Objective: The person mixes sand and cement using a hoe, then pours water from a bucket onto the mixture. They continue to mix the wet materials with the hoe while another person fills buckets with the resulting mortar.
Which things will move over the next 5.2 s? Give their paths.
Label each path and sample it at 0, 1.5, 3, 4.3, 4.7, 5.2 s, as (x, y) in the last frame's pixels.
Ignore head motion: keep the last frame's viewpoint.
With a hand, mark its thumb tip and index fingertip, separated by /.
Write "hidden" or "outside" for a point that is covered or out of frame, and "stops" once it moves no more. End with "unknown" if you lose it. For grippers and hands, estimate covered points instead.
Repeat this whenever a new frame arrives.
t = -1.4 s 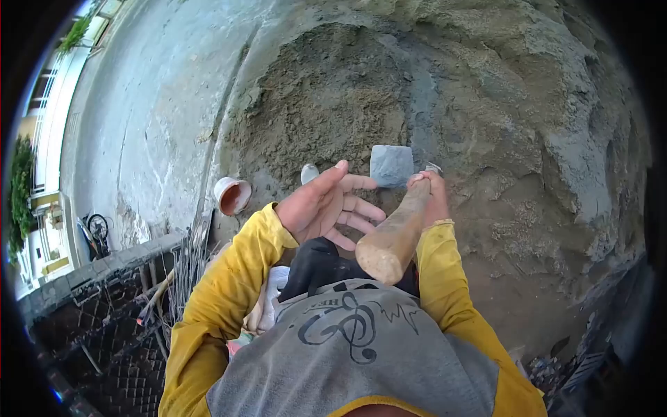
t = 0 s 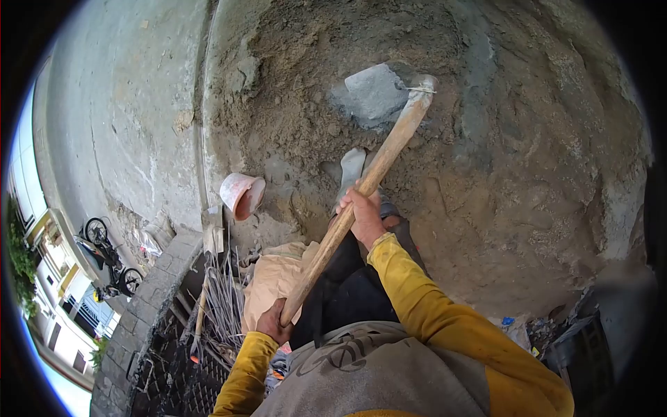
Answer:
wooden-handled hoe: (368, 185) (387, 179) (445, 269) (456, 228) (302, 91) (251, 113)
left hand: (289, 321)/(288, 303) (295, 313)/(292, 296) (399, 340)/(416, 306) (394, 355)/(398, 326) (241, 186)/(240, 172) (209, 191)/(214, 175)
right hand: (347, 189)/(357, 182) (361, 193)/(369, 183) (464, 240)/(463, 248) (492, 188)/(492, 192) (272, 104)/(286, 105) (273, 153)/(281, 154)

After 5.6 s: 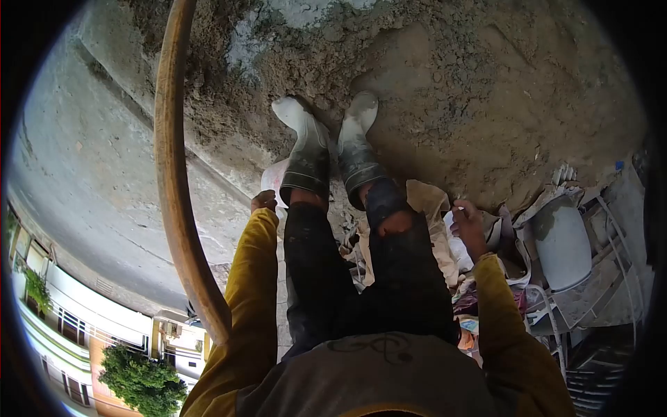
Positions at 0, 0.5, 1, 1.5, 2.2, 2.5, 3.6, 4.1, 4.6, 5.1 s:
red cement-stained bucket: (275, 181) (277, 181) (237, 238) (416, 157) (584, 322) (612, 323) (587, 319) (576, 305) (582, 285) (578, 282)
left hand: (277, 198)/(277, 193) (286, 191)/(285, 191) (224, 264)/(219, 261) (390, 201)/(390, 201) (614, 337)/(616, 334) unknown
right hand: (455, 209)/(454, 204) (431, 206)/(429, 198) (438, 207)/(434, 197) (492, 208)/(501, 192) (580, 342)/(584, 334) (599, 353)/(606, 344) (576, 330)/(575, 331) (577, 311)/(578, 310) (580, 294)/(582, 292) (580, 294)/(576, 293)

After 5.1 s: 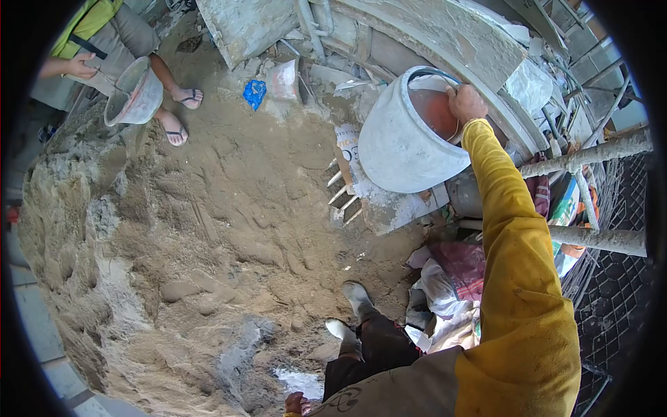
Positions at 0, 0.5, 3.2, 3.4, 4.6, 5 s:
red cement-stained bucket: (435, 109) (450, 107) hidden (357, 335) (319, 388) (316, 396)
right hand: (450, 90)/(455, 91) (474, 69)/(470, 70) unknown

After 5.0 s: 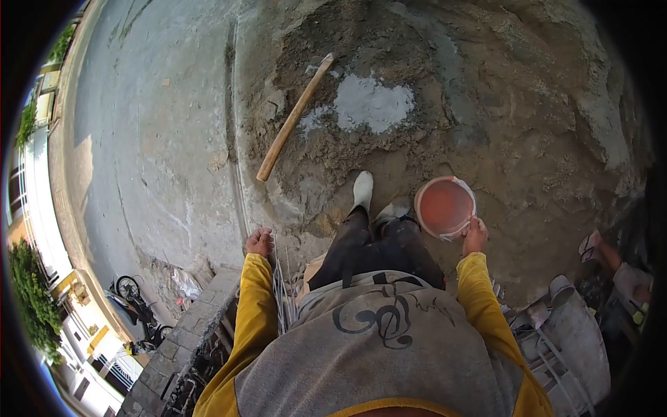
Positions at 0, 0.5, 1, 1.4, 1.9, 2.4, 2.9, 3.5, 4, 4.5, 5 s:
red cement-stained bucket: (445, 207) (448, 211) (446, 192) (418, 127) (400, 88) (413, 113) (395, 92) (399, 97) (403, 89) (400, 88) (410, 93)
left hand: (265, 230)/(269, 231) (260, 215)/(265, 216) (270, 157)/(268, 160) (276, 164)/(272, 165) stops
right hand: (474, 215)/(468, 218) (476, 217)/(471, 215) (469, 189)/(469, 180) (426, 113)/(422, 106) (402, 62)/(397, 59) (406, 83)/(403, 80) (384, 65)/(384, 60) (376, 63)/(374, 61) (385, 58)/(383, 56) (379, 53)/(379, 54) (426, 71)/(424, 67)

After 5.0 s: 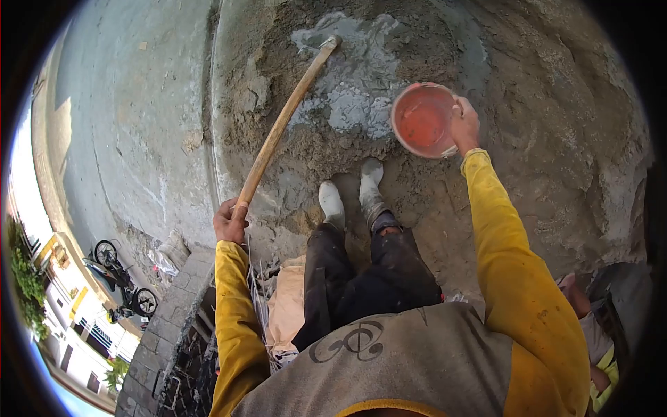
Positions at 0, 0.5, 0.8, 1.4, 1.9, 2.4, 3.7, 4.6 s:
wooden-handled hoe: (281, 120) (288, 122) (283, 133) (300, 137) (301, 135) (299, 134) (254, 132) (278, 131)
red cement-stained bucket: (426, 121) (426, 213) (394, 254) (367, 247) (370, 228) stops
left hand: (245, 202)/(242, 200) (250, 201)/(248, 196) (254, 203)/(249, 197) (251, 210)/(251, 196) (248, 211)/(247, 195) (247, 211)/(247, 195) (252, 211)/(251, 190) (268, 202)/(265, 200)
right hand: (457, 106)/(455, 96) (445, 221)/(440, 220) (414, 276)/(406, 277) (373, 265)/(366, 264) (371, 243)/(367, 243) (372, 243)/(369, 243) (244, 270)/(273, 254) (255, 267)/(278, 264)

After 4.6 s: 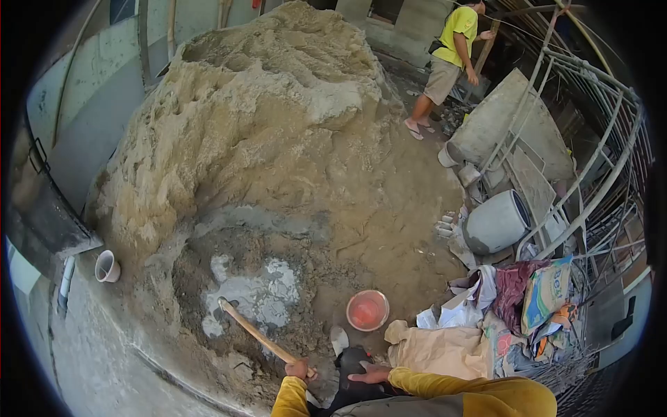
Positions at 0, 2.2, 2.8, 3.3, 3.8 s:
left hand: (306, 359)/(305, 361) (296, 351)/(300, 353) (295, 347)/(296, 349) (294, 348)/(297, 348) unknown
right hand: (350, 375)/(361, 365) (359, 325)/(358, 322) (369, 347)/(376, 337) (366, 340)/(373, 330) unknown

